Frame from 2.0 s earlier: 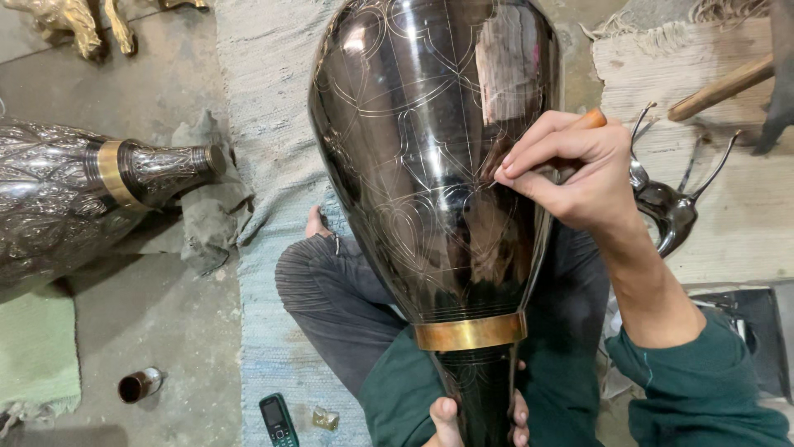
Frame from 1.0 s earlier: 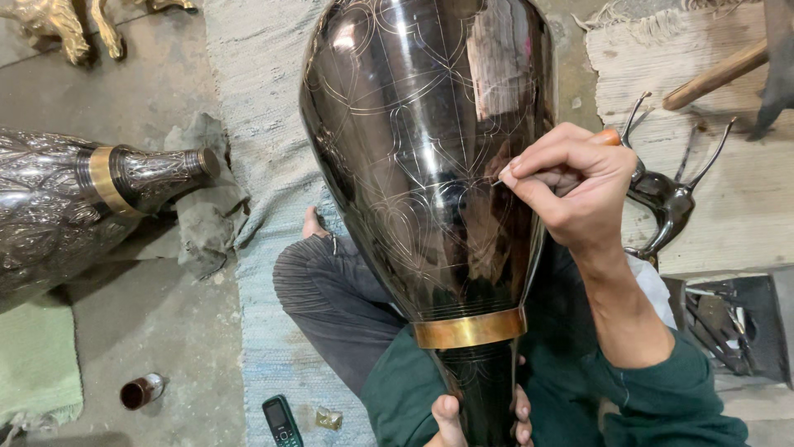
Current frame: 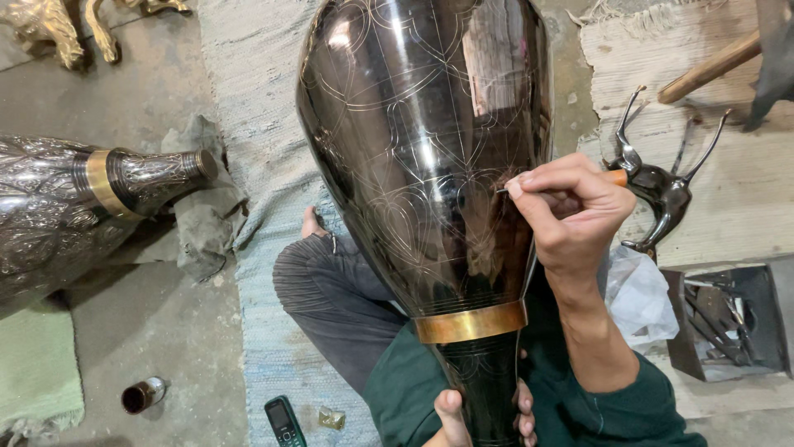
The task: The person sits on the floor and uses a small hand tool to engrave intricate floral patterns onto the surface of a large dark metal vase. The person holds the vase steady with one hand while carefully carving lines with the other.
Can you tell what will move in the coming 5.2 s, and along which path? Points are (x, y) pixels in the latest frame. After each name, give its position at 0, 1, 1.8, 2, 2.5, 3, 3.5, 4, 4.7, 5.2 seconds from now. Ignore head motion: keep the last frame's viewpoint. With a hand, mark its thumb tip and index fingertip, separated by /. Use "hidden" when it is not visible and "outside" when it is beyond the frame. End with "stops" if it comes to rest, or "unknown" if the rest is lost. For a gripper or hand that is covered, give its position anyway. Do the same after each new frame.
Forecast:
engraving tool with orange handle: (564, 183) (568, 213) (556, 248) (549, 249) (546, 209) (516, 204) (507, 206) (506, 199) stops
left hand: (451, 386)/(518, 350) (453, 395)/(520, 353) (456, 393)/(522, 352) (454, 390)/(522, 351) (457, 397)/(523, 370) (454, 395)/(519, 382) (454, 392)/(521, 361) (460, 387)/(530, 381) (461, 390)/(527, 359) (462, 394)/(528, 361)
right hand: (516, 181)/(526, 191) (519, 205)/(528, 210) (502, 239)/(513, 245) (495, 240)/(506, 246) (496, 199)/(504, 187) (472, 190)/(477, 185) (462, 193)/(466, 192) (462, 193)/(466, 190) (456, 201)/(457, 201) (463, 199)/(463, 202)

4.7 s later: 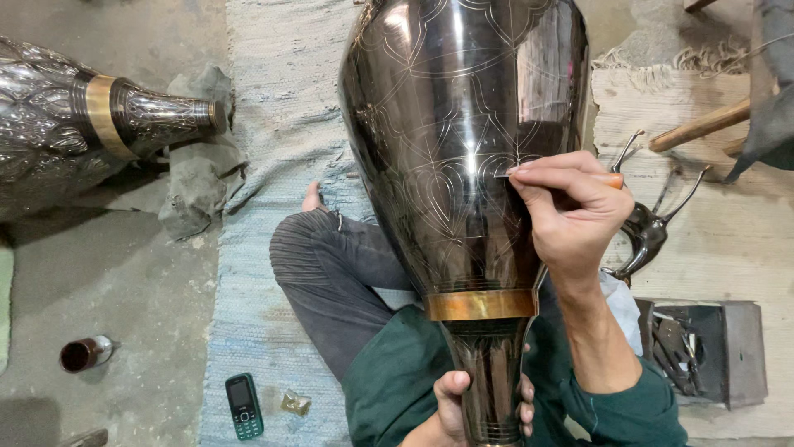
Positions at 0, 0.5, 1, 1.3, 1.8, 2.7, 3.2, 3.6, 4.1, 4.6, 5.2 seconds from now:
engraving tool with orange handle: (562, 178) (566, 175) (568, 167) (570, 167) (571, 168) (573, 172) (575, 180) (589, 176) (586, 187) stops
right hand: (513, 173)/(519, 171) (520, 174)/(524, 173) (520, 169)/(525, 170) (523, 174)/(527, 175) (524, 174)/(529, 176) (526, 184)/(532, 186) (538, 192)/(539, 200) (548, 174)/(557, 169) (540, 174)/(551, 177) (539, 172)/(550, 174) (537, 172)/(546, 173)

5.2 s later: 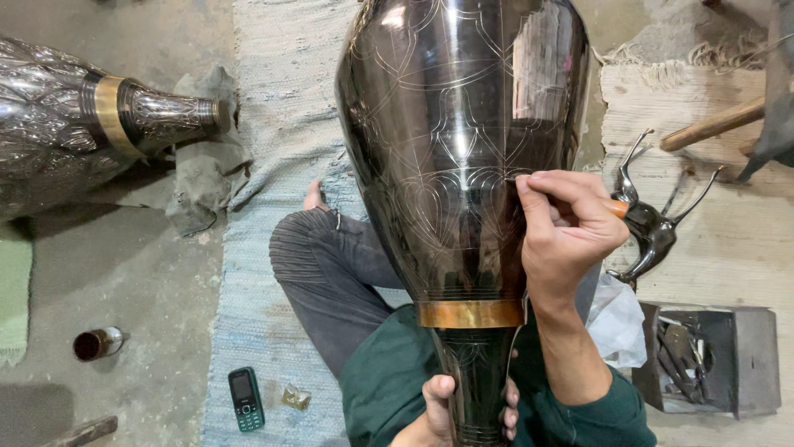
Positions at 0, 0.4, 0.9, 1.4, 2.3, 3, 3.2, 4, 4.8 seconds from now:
engraving tool with orange handle: (571, 195) (565, 193) (561, 190) (559, 187) (562, 188) (562, 187) (562, 190) (566, 190) (570, 134)
right hand: (523, 178)/(531, 179) (516, 180)/(524, 181) (511, 179)/(519, 180) (508, 181)/(517, 182) (509, 191)/(520, 194) (510, 189)/(521, 192) (512, 197)/(521, 199) (518, 202)/(527, 203) (522, 152)/(529, 149)

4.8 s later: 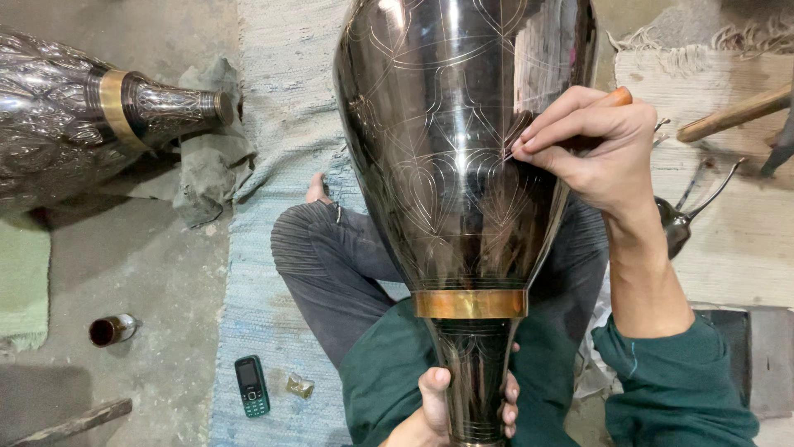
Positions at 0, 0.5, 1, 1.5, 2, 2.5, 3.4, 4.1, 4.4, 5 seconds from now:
engraving tool with orange handle: (571, 125) (578, 127) (586, 132) (594, 141) (592, 158) (591, 170) (584, 192) (578, 205) (576, 207) (571, 215)
right hand: (521, 144)/(527, 140) (524, 143)/(537, 146) (530, 146)/(542, 152) (542, 150)/(551, 159) (539, 160)/(551, 166) (537, 166)/(548, 177) (532, 180)/(544, 187) (529, 190)/(538, 199) (527, 192)/(535, 204) (520, 201)/(530, 210)

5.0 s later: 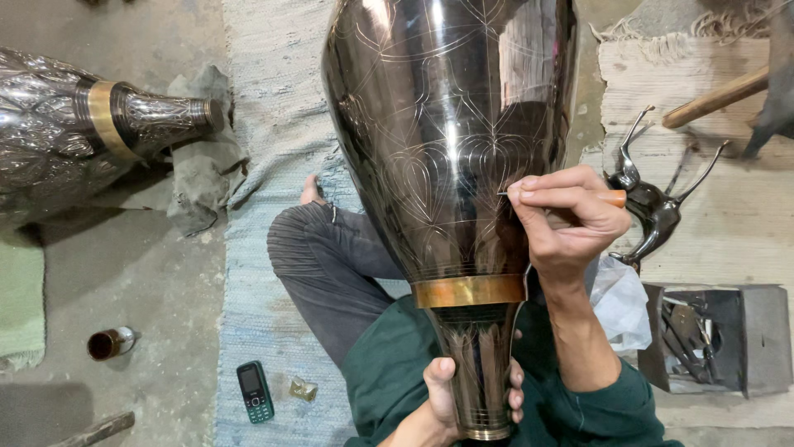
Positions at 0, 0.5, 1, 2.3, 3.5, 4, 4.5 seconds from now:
large dark metal vase with brass band: (455, 140) (458, 137) (463, 155) (463, 162) (475, 155) (469, 154) (466, 154)
engraving tool with orange handle: (564, 196) (568, 193) (605, 231) (384, 227) hidden (604, 233) (630, 222)
left hand: (448, 356)/(516, 333) (448, 355)/(516, 331) (450, 358)/(514, 349) (454, 366)/(511, 350) (446, 369)/(535, 345) (444, 358)/(518, 328) (443, 360)/(516, 331)
right hand: (514, 186)/(524, 194) (516, 188)/(530, 193) (576, 234)/(583, 228) (377, 280)/(364, 224) (618, 161)/(599, 139) (603, 207)/(612, 180) (610, 205)/(644, 159)

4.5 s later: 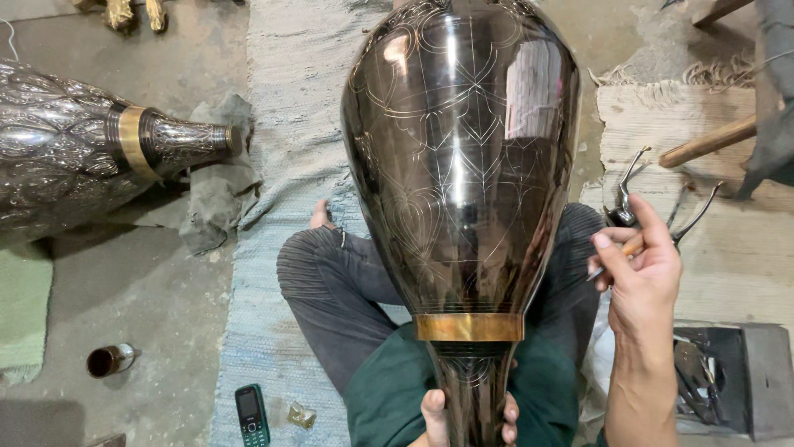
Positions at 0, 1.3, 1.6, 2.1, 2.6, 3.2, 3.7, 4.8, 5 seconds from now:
engraving tool with orange handle: (619, 257) (588, 214) (606, 228) (572, 208) (505, 134) (549, 186) (554, 196) (543, 196) (543, 197)
right hand: (599, 240)/(632, 198) (558, 207)/(587, 180) (575, 217)/(605, 194) (534, 204)/(561, 173) (478, 164)/(467, 139) (506, 184)/(520, 166) (513, 184)/(526, 173) (498, 184)/(505, 185) (497, 185)/(504, 186)

